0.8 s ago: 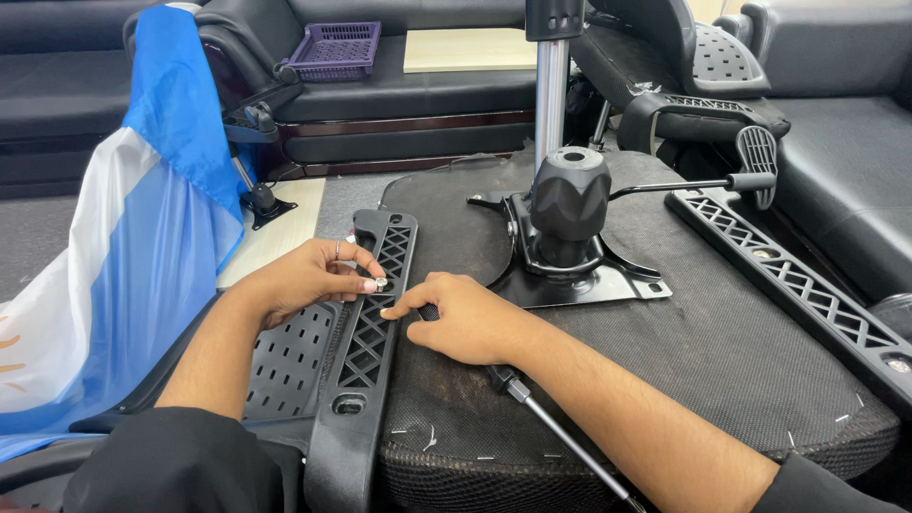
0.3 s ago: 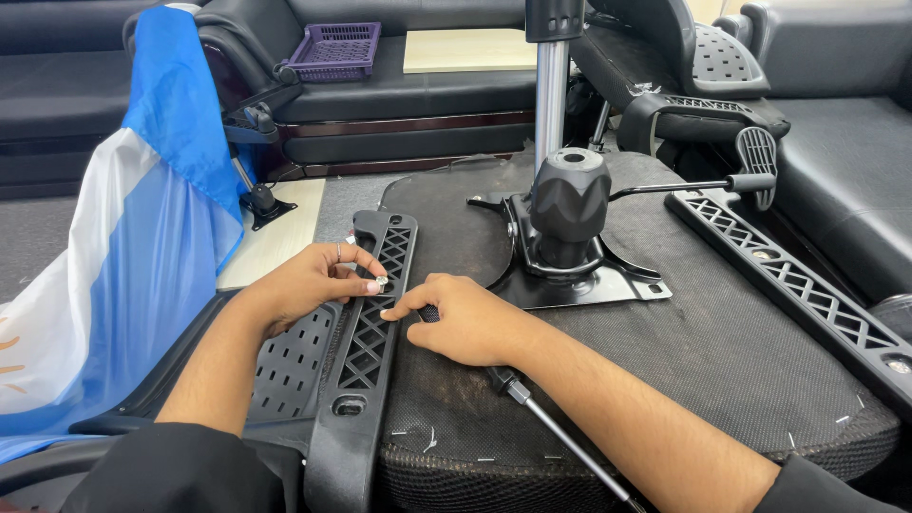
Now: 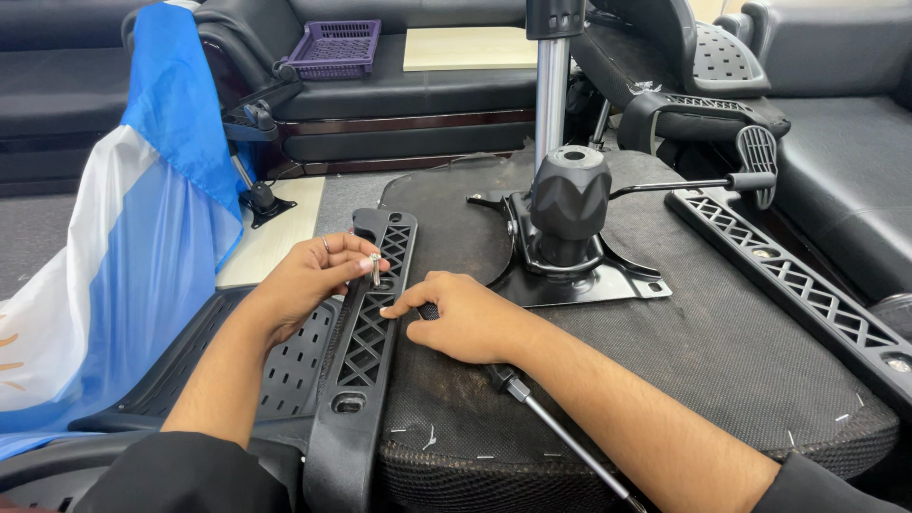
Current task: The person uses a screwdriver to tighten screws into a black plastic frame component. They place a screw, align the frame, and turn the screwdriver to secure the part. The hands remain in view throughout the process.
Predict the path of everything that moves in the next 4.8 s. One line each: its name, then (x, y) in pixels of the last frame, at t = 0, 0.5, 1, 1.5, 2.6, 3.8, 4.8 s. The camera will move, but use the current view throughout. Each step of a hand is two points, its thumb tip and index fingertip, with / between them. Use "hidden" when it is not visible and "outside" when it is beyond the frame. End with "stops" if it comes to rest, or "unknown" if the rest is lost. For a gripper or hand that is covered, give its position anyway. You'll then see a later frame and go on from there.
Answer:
silver screw: (375, 268) (320, 298) (243, 447) (235, 497) (244, 503) stops
black plastic lattice armrest: (363, 348) (363, 348) (363, 348) (363, 348) (363, 348) (338, 336) (318, 307)
left hand: (371, 265)/(379, 260) (315, 285)/(324, 278) (245, 430)/(252, 425) (237, 487)/(240, 476) (255, 361)/(269, 370) (362, 365)/(325, 338) (342, 345)/(320, 300)

